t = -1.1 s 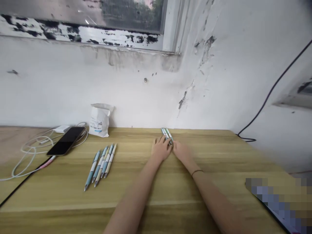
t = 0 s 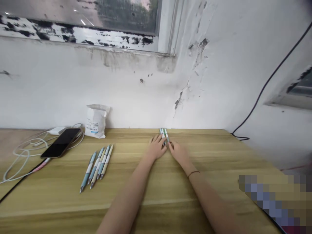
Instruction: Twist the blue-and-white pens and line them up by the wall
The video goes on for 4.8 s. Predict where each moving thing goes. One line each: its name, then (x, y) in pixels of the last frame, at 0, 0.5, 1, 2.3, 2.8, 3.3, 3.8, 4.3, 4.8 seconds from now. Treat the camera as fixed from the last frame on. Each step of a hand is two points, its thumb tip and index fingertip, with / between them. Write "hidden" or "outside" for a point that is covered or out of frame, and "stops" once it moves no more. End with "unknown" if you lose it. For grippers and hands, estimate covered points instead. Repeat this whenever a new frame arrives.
cream and white pen: (107, 161) (107, 161) (121, 159) (146, 161) (146, 160) (145, 161) (145, 161) (144, 162) (141, 158)
left hand: (167, 146)/(167, 139) (117, 157)/(115, 154) (126, 159)/(132, 156) (149, 162)/(148, 161) (147, 162)/(153, 156) (150, 162)/(152, 158) (147, 164)/(156, 157) (150, 162)/(153, 158) (144, 159)/(152, 152)
right hand: (169, 143)/(169, 143) (164, 147)/(163, 147) (155, 166)/(156, 169) (163, 159)/(160, 162) (161, 158)/(158, 159) (159, 160)/(156, 158) (159, 159)/(157, 155) (161, 158)/(159, 157) (163, 154)/(162, 152)

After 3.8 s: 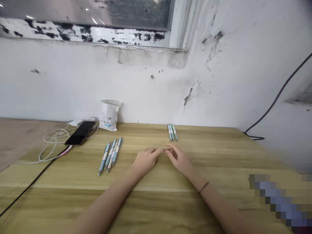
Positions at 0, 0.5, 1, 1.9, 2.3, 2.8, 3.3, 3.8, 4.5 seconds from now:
left hand: (156, 155)/(164, 150) (159, 154)/(162, 151) (153, 151)/(160, 145) (155, 149)/(157, 145) (155, 149)/(159, 145) (153, 149)/(158, 143) (152, 150)/(160, 145) (155, 152)/(162, 147) (154, 152)/(163, 148)
right hand: (168, 151)/(165, 148) (169, 151)/(167, 150) (172, 148)/(171, 146) (172, 146)/(171, 149) (171, 147)/(170, 149) (172, 148)/(172, 146) (171, 148)/(172, 146) (169, 151)/(167, 149) (169, 150)/(168, 151)

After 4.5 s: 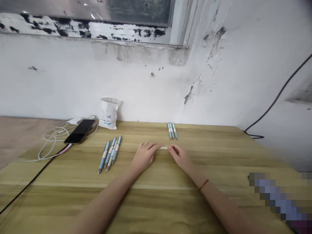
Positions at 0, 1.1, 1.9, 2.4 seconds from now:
cream and white pen: (156, 148) (157, 149) (157, 149) (168, 133)
left hand: (154, 151)/(162, 147) (154, 151)/(162, 147) (156, 150)/(162, 147) (157, 149)/(161, 140)
right hand: (168, 149)/(168, 150) (168, 150)/(167, 150) (170, 151)/(168, 151) (183, 140)/(180, 143)

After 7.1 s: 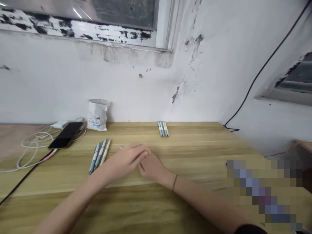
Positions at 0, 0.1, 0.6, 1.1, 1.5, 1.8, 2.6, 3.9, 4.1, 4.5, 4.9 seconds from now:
blue and white pen: (134, 151) (138, 153) (145, 151) (144, 151) (144, 154) (143, 154) (142, 156) (141, 156) (141, 157) (138, 154) (140, 153)
left hand: (145, 156)/(146, 158) (144, 152)/(147, 146) (141, 153)/(142, 151) (139, 154)/(146, 149) (144, 158)/(148, 152) (145, 156)/(145, 153) (145, 158)/(150, 151) (142, 160)/(150, 152) (145, 158)/(148, 152) (142, 153)/(143, 149) (141, 154)/(144, 149)

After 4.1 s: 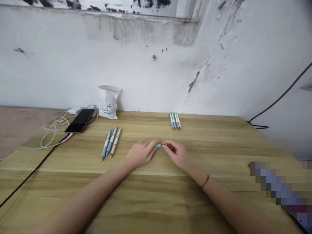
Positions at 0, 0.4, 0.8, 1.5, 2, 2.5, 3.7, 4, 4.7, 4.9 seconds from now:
blue and white pen: (151, 148) (148, 144) (150, 143) (151, 143) (153, 145) (153, 145) (158, 140) (160, 138) (197, 123) (189, 122)
left hand: (155, 149)/(158, 144) (152, 144)/(153, 140) (151, 144)/(154, 140) (153, 144)/(155, 141) (155, 148)/(156, 144) (155, 147)/(157, 144) (152, 143)/(155, 137) (149, 140)/(151, 137) (169, 133)/(168, 124) (183, 132)/(181, 122)
right hand: (164, 146)/(162, 145) (168, 141)/(167, 140) (168, 141)/(169, 140) (167, 143)/(168, 141) (165, 146)/(164, 145) (165, 145)/(165, 148) (173, 142)/(169, 143) (176, 138)/(173, 139) (207, 125)/(201, 132) (199, 126)/(197, 132)

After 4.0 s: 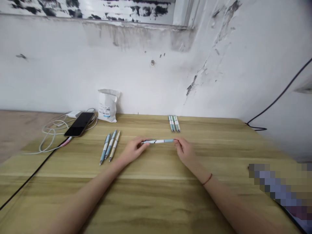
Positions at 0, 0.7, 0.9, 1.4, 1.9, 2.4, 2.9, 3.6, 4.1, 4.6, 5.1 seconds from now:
blue and white pen: (159, 141) (196, 125) (188, 125) (182, 123) stops
cream and white pen: (115, 146) (115, 146) (115, 146) (115, 146) (115, 146) (115, 146) (141, 137) (158, 142) (159, 144) (159, 145) (159, 146)
left hand: (148, 144)/(151, 140) (169, 136)/(168, 127) (182, 134)/(180, 125) (182, 131)/(180, 124) (179, 137)/(180, 126) (122, 142)/(117, 139) (142, 137)/(142, 140) (153, 143)/(157, 141) (154, 146)/(156, 144) (155, 148)/(157, 147) (153, 147)/(159, 145)
right hand: (176, 141)/(172, 142) (206, 128)/(200, 135) (198, 129)/(196, 134) (184, 130)/(185, 131) (185, 128)/(184, 130) (184, 131)/(182, 132) (162, 152)/(161, 151) (170, 146)/(168, 145) (174, 144)/(169, 145) (174, 144)/(169, 144) (173, 147)/(169, 148)

